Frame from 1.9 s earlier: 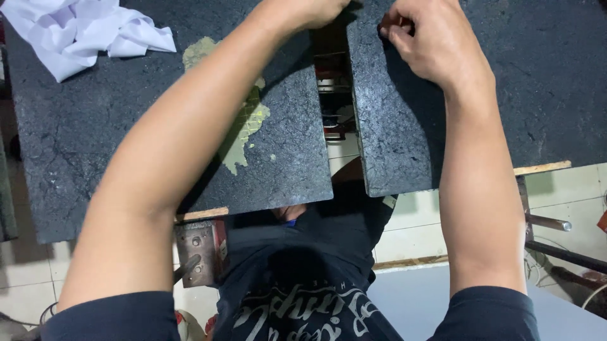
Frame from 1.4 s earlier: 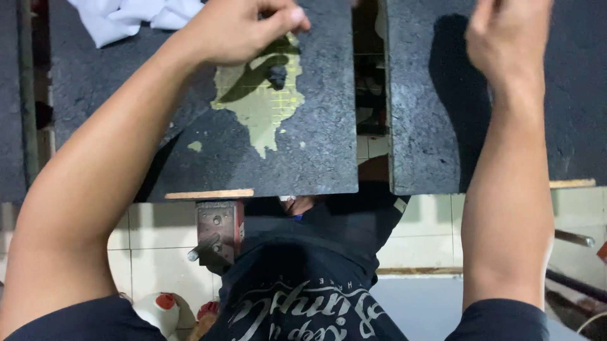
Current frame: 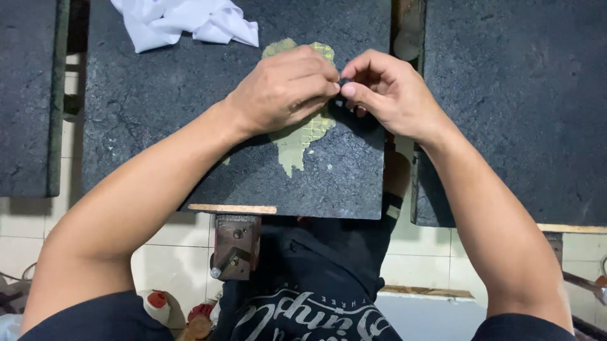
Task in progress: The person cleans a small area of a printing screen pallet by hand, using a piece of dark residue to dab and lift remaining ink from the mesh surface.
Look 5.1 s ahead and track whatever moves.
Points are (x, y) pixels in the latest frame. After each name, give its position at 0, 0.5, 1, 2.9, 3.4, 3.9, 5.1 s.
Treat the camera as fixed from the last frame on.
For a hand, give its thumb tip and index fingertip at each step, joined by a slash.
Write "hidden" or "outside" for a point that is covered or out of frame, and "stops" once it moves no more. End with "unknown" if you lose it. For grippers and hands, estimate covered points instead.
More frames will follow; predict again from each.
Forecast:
dark lump of ink residue: (343, 86) (349, 84) (342, 90) (319, 119) (319, 119) (319, 119) (329, 113)
left hand: (340, 93)/(332, 93) (332, 93)/(337, 85) (334, 103)/(346, 78) unknown
right hand: (341, 91)/(344, 82) (354, 87)/(350, 75) (345, 92)/(347, 78) (404, 39)/(400, 37) (403, 26)/(397, 30) (398, 23)/(398, 29) (342, 112)/(335, 100)

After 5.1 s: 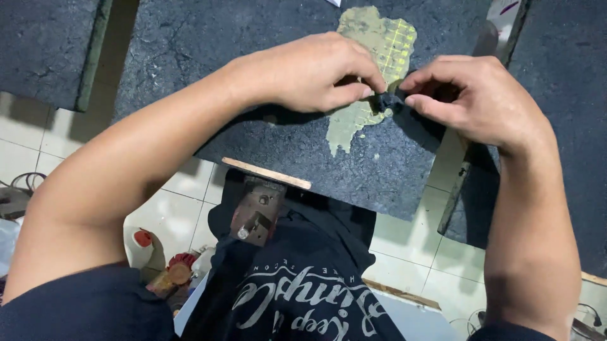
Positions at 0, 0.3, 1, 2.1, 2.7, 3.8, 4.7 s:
dark lump of ink residue: (390, 99) (386, 96) (382, 94) (387, 64) (368, 64) stops
left hand: (369, 91)/(382, 93) (356, 110)/(363, 94) (338, 107)/(370, 92) (303, 153)/(317, 98) (294, 122)/(301, 94) (329, 133)/(326, 81) (323, 132)/(321, 94)
right hand: (409, 102)/(405, 87) (395, 118)/(395, 91) (391, 116)/(390, 88) (396, 72)/(393, 55) (354, 102)/(354, 93) (381, 153)/(365, 119) (367, 142)/(362, 131)

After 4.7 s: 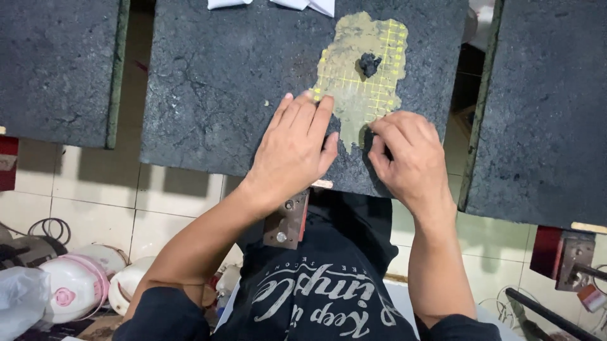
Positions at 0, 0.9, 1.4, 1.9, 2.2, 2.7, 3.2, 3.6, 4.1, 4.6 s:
left hand: (337, 133)/(330, 98) (306, 125)/(306, 109) (307, 124)/(315, 87) (304, 126)/(312, 96) (308, 126)/(321, 88) (319, 127)/(322, 106) (318, 129)/(318, 90) (317, 132)/(318, 99) (306, 129)/(311, 110) (320, 134)/(327, 93)
right hand: (378, 136)/(371, 126) (325, 127)/(321, 92) (313, 123)/(308, 99) (324, 125)/(322, 101) (324, 127)/(323, 116) (322, 127)/(327, 105) (326, 126)/(332, 96) (320, 128)/(322, 110) (322, 128)/(325, 99) (329, 129)/(342, 91)

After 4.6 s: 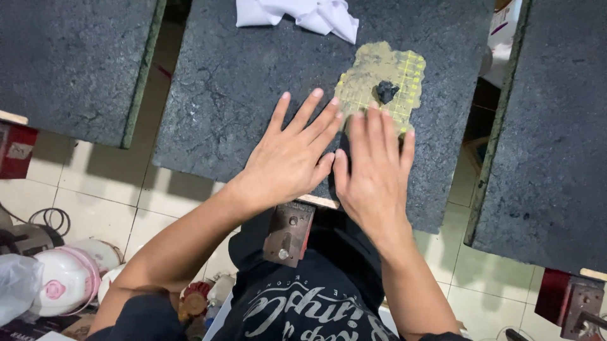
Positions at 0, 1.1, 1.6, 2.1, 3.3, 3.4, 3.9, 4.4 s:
left hand: (330, 154)/(341, 116) (327, 154)/(334, 119) (325, 153)/(331, 104) (331, 156)/(333, 125) (316, 146)/(320, 119) (316, 146)/(323, 122) (321, 121)/(314, 117) (312, 123)/(333, 112)
right hand: (340, 150)/(355, 115) (337, 154)/(337, 131) (333, 157)/(356, 115) (330, 155)/(335, 140) (338, 142)/(345, 146) (345, 141)/(346, 147) (358, 129)/(356, 106) (359, 135)/(354, 127)

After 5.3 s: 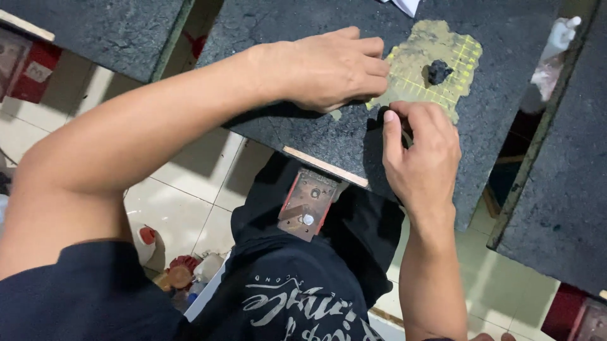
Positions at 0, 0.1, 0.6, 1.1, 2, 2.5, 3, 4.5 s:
left hand: (358, 92)/(359, 94) (362, 90)/(363, 88) (365, 78)/(364, 72) (357, 97)/(380, 85) (369, 85)/(362, 82) (366, 83)/(362, 81) (368, 89)/(366, 88) (349, 74)/(391, 57)

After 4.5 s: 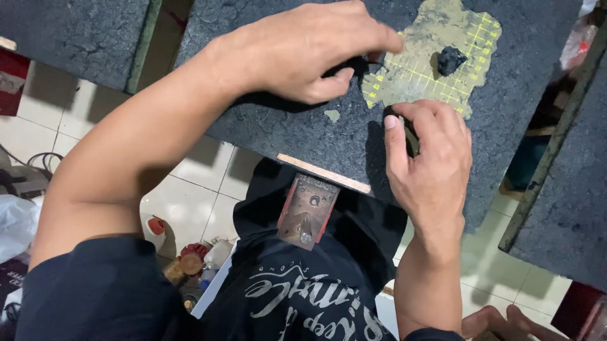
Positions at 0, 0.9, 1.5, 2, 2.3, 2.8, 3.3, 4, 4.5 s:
left hand: (347, 71)/(395, 50) (369, 120)/(430, 43) (358, 83)/(371, 75) (366, 82)/(363, 82) (365, 82)/(358, 82) (351, 76)/(354, 77) (368, 75)/(413, 55) (365, 48)/(408, 68) (388, 53)/(423, 53)
right hand: (392, 119)/(394, 111) (416, 110)/(416, 110) (475, 53)/(474, 43) (472, 53)/(466, 42) (406, 81)/(397, 76) (405, 93)/(397, 88) (425, 69)/(429, 51) (408, 67)/(413, 68) (485, 59)/(485, 64)

